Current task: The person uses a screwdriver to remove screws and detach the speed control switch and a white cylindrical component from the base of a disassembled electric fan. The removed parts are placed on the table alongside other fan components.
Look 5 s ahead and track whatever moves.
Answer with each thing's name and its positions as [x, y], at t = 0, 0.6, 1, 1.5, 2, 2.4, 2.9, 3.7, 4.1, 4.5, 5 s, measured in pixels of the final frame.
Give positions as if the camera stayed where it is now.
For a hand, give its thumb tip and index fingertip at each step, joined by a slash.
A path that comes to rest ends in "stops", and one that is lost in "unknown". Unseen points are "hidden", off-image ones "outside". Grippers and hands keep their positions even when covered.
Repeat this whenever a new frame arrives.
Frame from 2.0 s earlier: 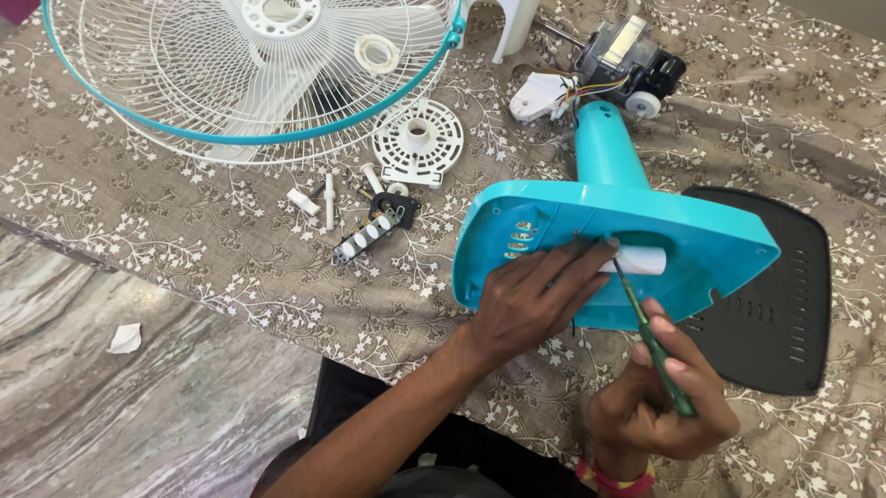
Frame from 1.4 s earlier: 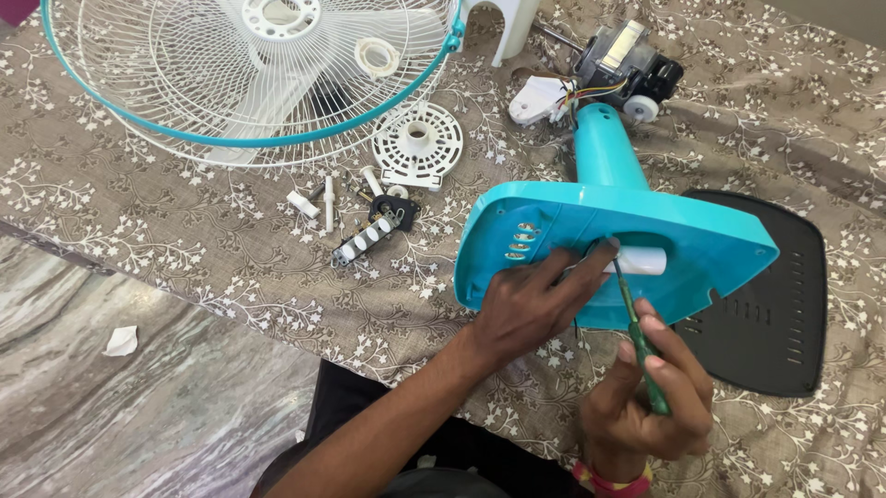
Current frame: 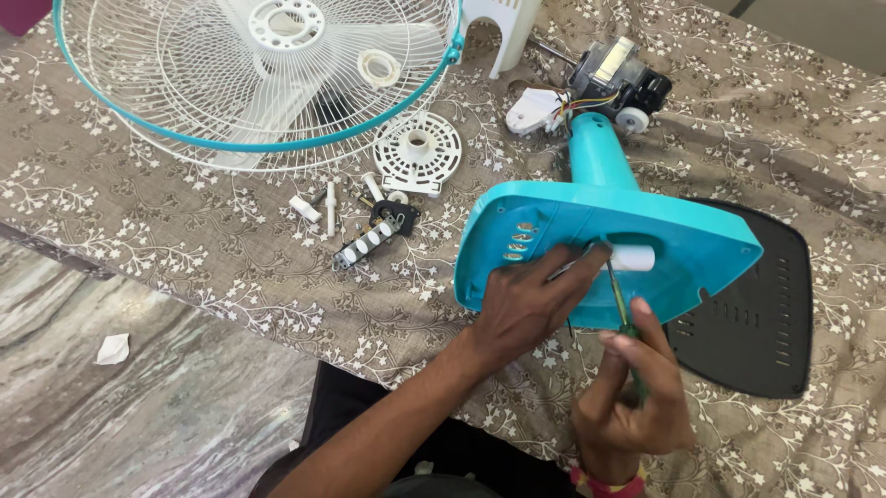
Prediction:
green-handled screwdriver: [629, 332] [642, 329] [640, 332] [632, 333] [649, 333] [632, 333] [661, 359] [651, 300] [637, 299] [628, 293] [644, 304]
white cylindrical capacitor: [631, 257] [632, 259] [633, 260] [629, 258] [630, 259] [628, 258] [625, 257] [623, 255] [620, 255] [614, 254] [608, 257]
right hand: [620, 328]/[629, 327] [639, 325]/[658, 345] [642, 337]/[656, 348] [627, 329]/[636, 342] [638, 343]/[684, 347] [628, 329]/[641, 340] [641, 335]/[669, 337] [609, 261]/[626, 265] stops

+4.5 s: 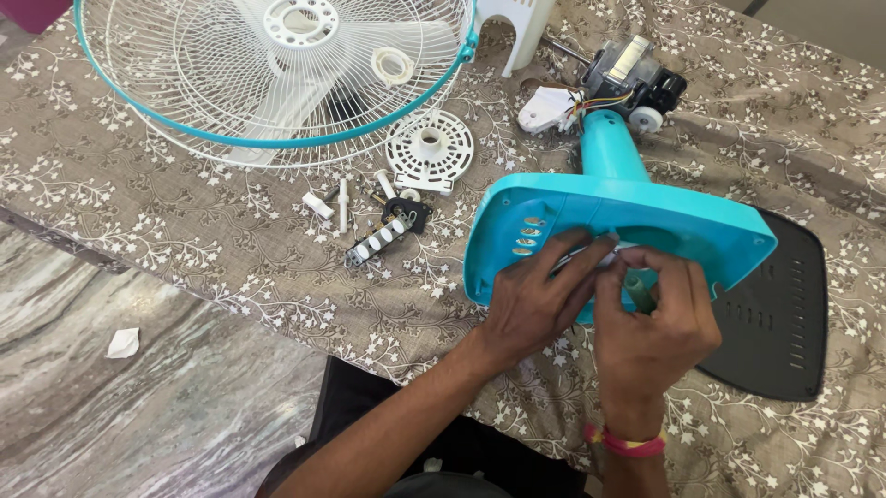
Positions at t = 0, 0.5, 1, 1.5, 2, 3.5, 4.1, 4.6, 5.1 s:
green-handled screwdriver: [640, 290] [656, 301] [639, 291] [658, 298] [666, 308] [639, 304] [633, 291] [625, 294] [661, 301]
left hand: [599, 279]/[608, 239] [601, 276]/[605, 239] [600, 272]/[606, 238] [596, 272]/[596, 245] [615, 290]/[591, 245] [587, 266]/[598, 234] [581, 268]/[610, 231] [580, 275]/[606, 233] [585, 265]/[600, 233]

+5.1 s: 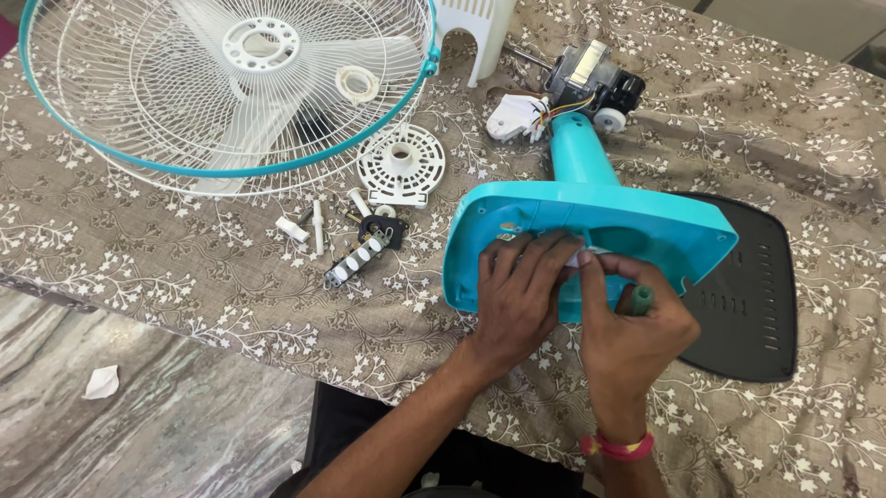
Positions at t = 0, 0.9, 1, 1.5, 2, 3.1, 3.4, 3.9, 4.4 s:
green-handled screwdriver: [638, 300] [610, 294] [606, 294] [640, 301] [623, 290] [647, 292] [639, 288] [635, 291] [682, 334]
left hand: [564, 269]/[575, 238] [552, 278]/[584, 239] [549, 278]/[584, 239] [558, 274]/[581, 240] [558, 275]/[577, 241] [564, 272]/[575, 239] [565, 273]/[577, 240] [554, 275]/[574, 238] [552, 276]/[593, 238]
right hand: [589, 255]/[603, 260] [589, 262]/[607, 255] [588, 263]/[603, 255] [589, 264]/[596, 264] [584, 258]/[600, 257] [596, 256]/[602, 257] [592, 253]/[602, 258] [594, 256]/[606, 248] [707, 328]/[668, 315]

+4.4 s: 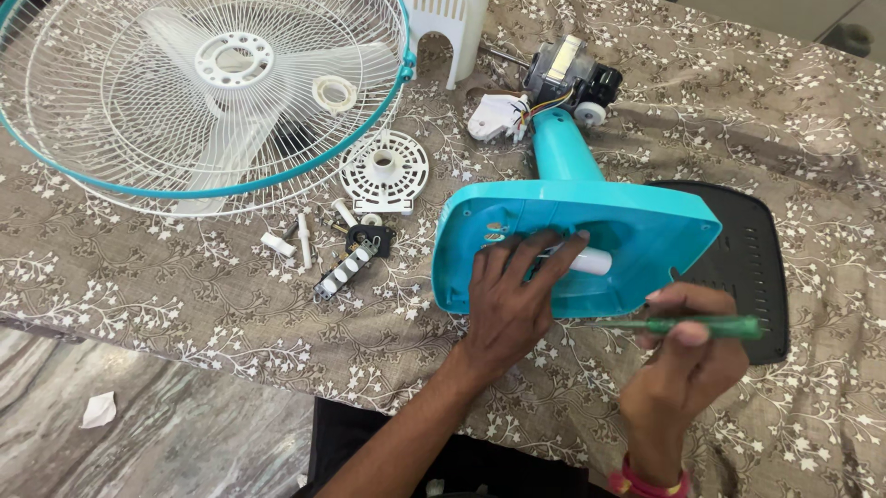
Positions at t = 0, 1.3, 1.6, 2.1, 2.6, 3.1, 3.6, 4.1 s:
green-handled screwdriver: [671, 326] [616, 322] [613, 323] [611, 314] [622, 317] [609, 309] [620, 317] [607, 305]
left hand: [542, 277]/[579, 237] [562, 273]/[575, 237] stops
right hand: [695, 320]/[657, 309] [609, 319]/[642, 332] [590, 315]/[629, 328] [606, 318]/[626, 320] [619, 322]/[653, 307] [607, 294]/[616, 293] [599, 300]/[624, 305] [586, 295]/[600, 284]

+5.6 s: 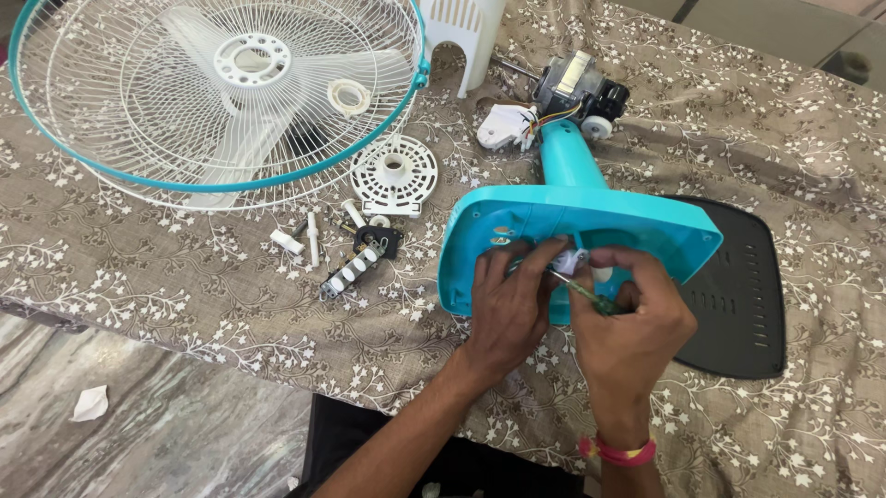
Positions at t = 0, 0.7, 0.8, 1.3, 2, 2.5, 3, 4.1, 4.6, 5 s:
green-handled screwdriver: [590, 295] [589, 294] [588, 295] [591, 294] [600, 298] [599, 298] [605, 300] [701, 337] [656, 335] [594, 342]
white cylindrical capacitor: [579, 264] [571, 263] [570, 263] [571, 264] [578, 263] [575, 264] [576, 265] [609, 326] [588, 359] [572, 353]
left hand: [556, 276]/[559, 236] [559, 276]/[561, 237] [557, 276]/[560, 237] [559, 276]/[560, 239] [560, 275]/[560, 239] [561, 277]/[564, 240] [558, 278]/[567, 242] [591, 342]/[605, 306] [567, 380]/[576, 358] [526, 349]/[536, 333]
right hand: [579, 268]/[602, 257] [569, 268]/[596, 258] [570, 270]/[595, 259] [579, 257]/[599, 257] [585, 263]/[607, 264] [577, 273]/[599, 265] [585, 269]/[602, 263] [668, 297]/[664, 287] [627, 309]/[629, 305] [550, 346]/[559, 334]

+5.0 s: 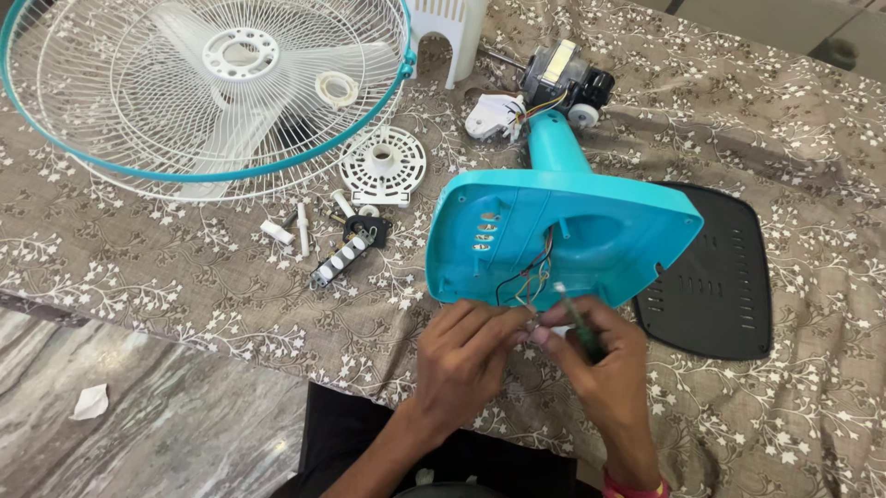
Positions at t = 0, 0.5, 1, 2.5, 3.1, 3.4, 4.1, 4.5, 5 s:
green-handled screwdriver: [581, 326] [547, 324] [571, 322] [602, 328] [605, 335] [611, 342] [623, 358] [631, 368] hidden
push-button speed switch: [342, 257] [342, 257] [342, 259] [358, 279] stops
left hand: [513, 333]/[522, 316] [489, 334]/[493, 327] [379, 281]/[372, 281] [441, 323]/[443, 316] [479, 340]/[480, 327] [479, 332]/[479, 300] [531, 327]/[533, 318] [522, 323]/[508, 294] [499, 308]/[499, 303]
right hand: [538, 332]/[547, 320] [509, 338]/[515, 331] [544, 313]/[545, 302] [595, 328]/[599, 311] [587, 330]/[596, 314] [533, 358]/[549, 322] [587, 350]/[561, 324] [539, 319]/[547, 312] [555, 310]/[551, 307]

